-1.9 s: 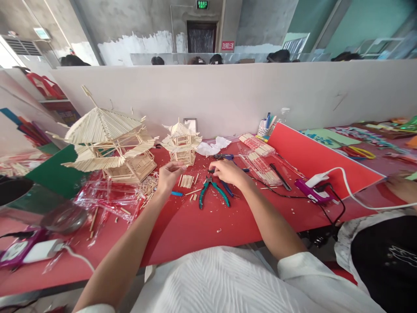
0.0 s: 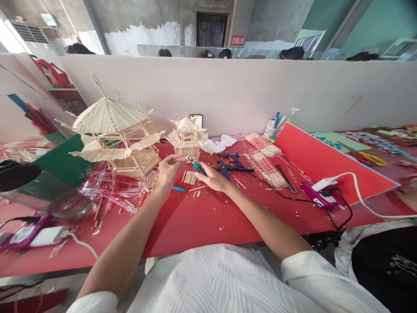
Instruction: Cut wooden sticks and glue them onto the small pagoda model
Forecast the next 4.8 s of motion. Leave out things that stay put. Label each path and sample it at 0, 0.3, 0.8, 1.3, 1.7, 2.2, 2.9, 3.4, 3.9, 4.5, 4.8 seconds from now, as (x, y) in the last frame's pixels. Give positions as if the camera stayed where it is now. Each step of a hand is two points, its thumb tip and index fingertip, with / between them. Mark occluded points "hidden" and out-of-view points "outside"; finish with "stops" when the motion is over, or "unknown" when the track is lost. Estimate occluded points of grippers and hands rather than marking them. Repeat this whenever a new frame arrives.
right hand: (195, 173)/(190, 162) (194, 173)/(190, 162) (195, 171)/(191, 162) (195, 171)/(190, 162) (195, 171)/(190, 162) (195, 171)/(190, 162) (195, 170)/(190, 162) (195, 171)/(191, 162) (195, 171)/(192, 164) (196, 168)/(194, 170) (195, 168)/(196, 175)

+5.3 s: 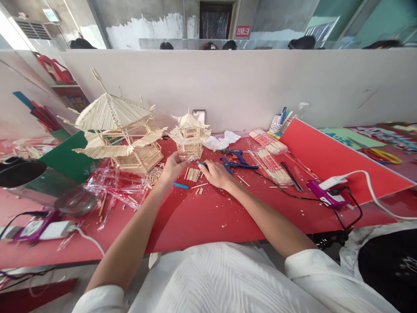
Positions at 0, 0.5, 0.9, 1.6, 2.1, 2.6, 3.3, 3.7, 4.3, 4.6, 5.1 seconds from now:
teal-handled cutters: (203, 164) (207, 164) (208, 167) (203, 166) (197, 178) (196, 180) (202, 173) (211, 179) (220, 185) (220, 192) (234, 183)
short wooden stick: (190, 159) (189, 160) (191, 164) (186, 159) (186, 158) (186, 160) (177, 151) (179, 152) hidden hidden hidden
left hand: (193, 162)/(188, 156) (194, 174)/(194, 162) (192, 171)/(194, 164) (186, 163)/(190, 156) (185, 156)/(187, 158) (184, 157)/(187, 159) (178, 152)/(178, 152) (182, 152)/(182, 154) (195, 176)/(196, 175) (195, 184)/(196, 188) (194, 184)/(193, 185)
right hand: (199, 165)/(203, 170) (204, 168)/(204, 165) (202, 172)/(204, 168) (196, 167)/(198, 174) (195, 166)/(183, 177) (194, 166)/(182, 180) (197, 164)/(189, 174) unknown

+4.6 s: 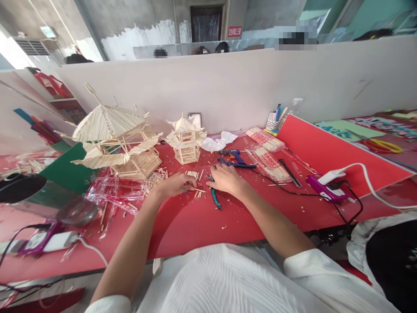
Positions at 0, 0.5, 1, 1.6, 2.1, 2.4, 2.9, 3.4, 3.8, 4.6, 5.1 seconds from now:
teal-handled cutters: (215, 195) (228, 192) stops
left hand: (194, 188)/(195, 192) (193, 187)/(191, 189) (187, 185)/(189, 185) (188, 180)/(191, 184) (190, 182)/(189, 183) (190, 184)/(191, 184) (189, 186)/(192, 185) (196, 171)/(192, 174) (200, 170)/(194, 165) stops
right hand: (208, 182)/(212, 174) (198, 198)/(200, 193) (210, 170)/(210, 170) (210, 171)/(211, 172) (208, 179)/(208, 178) (215, 185)/(216, 185) (221, 173)/(218, 175) (212, 164)/(209, 161) (198, 174)/(195, 171) (201, 170)/(199, 167) (201, 172)/(197, 168)

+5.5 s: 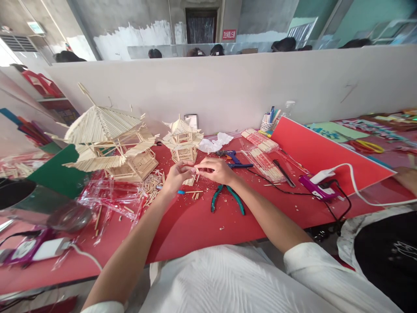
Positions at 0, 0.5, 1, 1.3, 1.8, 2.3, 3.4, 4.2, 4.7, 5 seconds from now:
dark blue pliers: (234, 183) (234, 183) hidden hidden hidden hidden hidden (225, 170) (214, 158) (197, 162)
short wooden stick: (196, 170) (203, 162) (197, 168) (197, 167) (197, 168) (196, 169) (194, 171) (190, 167) (184, 162) (180, 161)
left hand: (198, 170)/(193, 165) (175, 162)/(172, 161) (200, 170)/(193, 163) (200, 169)/(192, 163) (199, 170)/(191, 164) (198, 170)/(192, 164) (199, 173)/(194, 170) (193, 168)/(189, 167) (191, 164)/(185, 162) (188, 162)/(180, 159)
right hand: (198, 172)/(194, 170) (204, 165)/(200, 163) (199, 171)/(194, 168) (198, 171)/(193, 167) (199, 171)/(196, 170) (199, 171)/(195, 170) (206, 165)/(204, 164) (224, 179)/(230, 168) (216, 164)/(215, 160) (205, 166)/(197, 163)

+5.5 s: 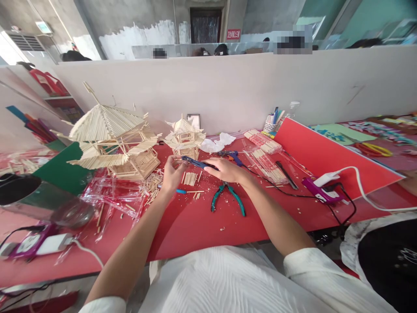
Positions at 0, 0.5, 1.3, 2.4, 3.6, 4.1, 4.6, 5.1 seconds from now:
dark blue pliers: (198, 163) (198, 163) (199, 163) (207, 163) (230, 174) (235, 187) stops
short wooden stick: (182, 160) (181, 159) (181, 159) (186, 160) (193, 170) hidden hidden hidden
left hand: (189, 161)/(181, 158) (188, 161)/(181, 159) (188, 162)/(181, 158) (187, 164)/(189, 160) (193, 171)/(194, 172) stops
right hand: (205, 168)/(200, 168) (205, 169)/(199, 164) (204, 168)/(201, 167) (210, 166)/(213, 167) (226, 174)/(232, 168) (216, 162)/(212, 161) (210, 168)/(204, 169) (211, 167)/(206, 169)

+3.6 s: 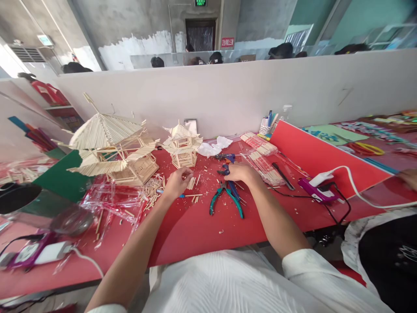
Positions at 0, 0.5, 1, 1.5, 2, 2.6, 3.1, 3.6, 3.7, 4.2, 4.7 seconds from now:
dark blue pliers: (227, 177) (233, 189) (233, 189) (233, 189) (233, 189) (233, 189) hidden hidden hidden hidden hidden
right hand: (224, 177)/(230, 171) (213, 166)/(210, 164) (208, 172)/(202, 173) (209, 170)/(204, 172) (208, 172)/(207, 174) (209, 174)/(205, 175) (206, 174)/(203, 174) (197, 173)/(200, 169) (197, 173)/(200, 170) (198, 176)/(200, 171) (198, 179)/(199, 173)

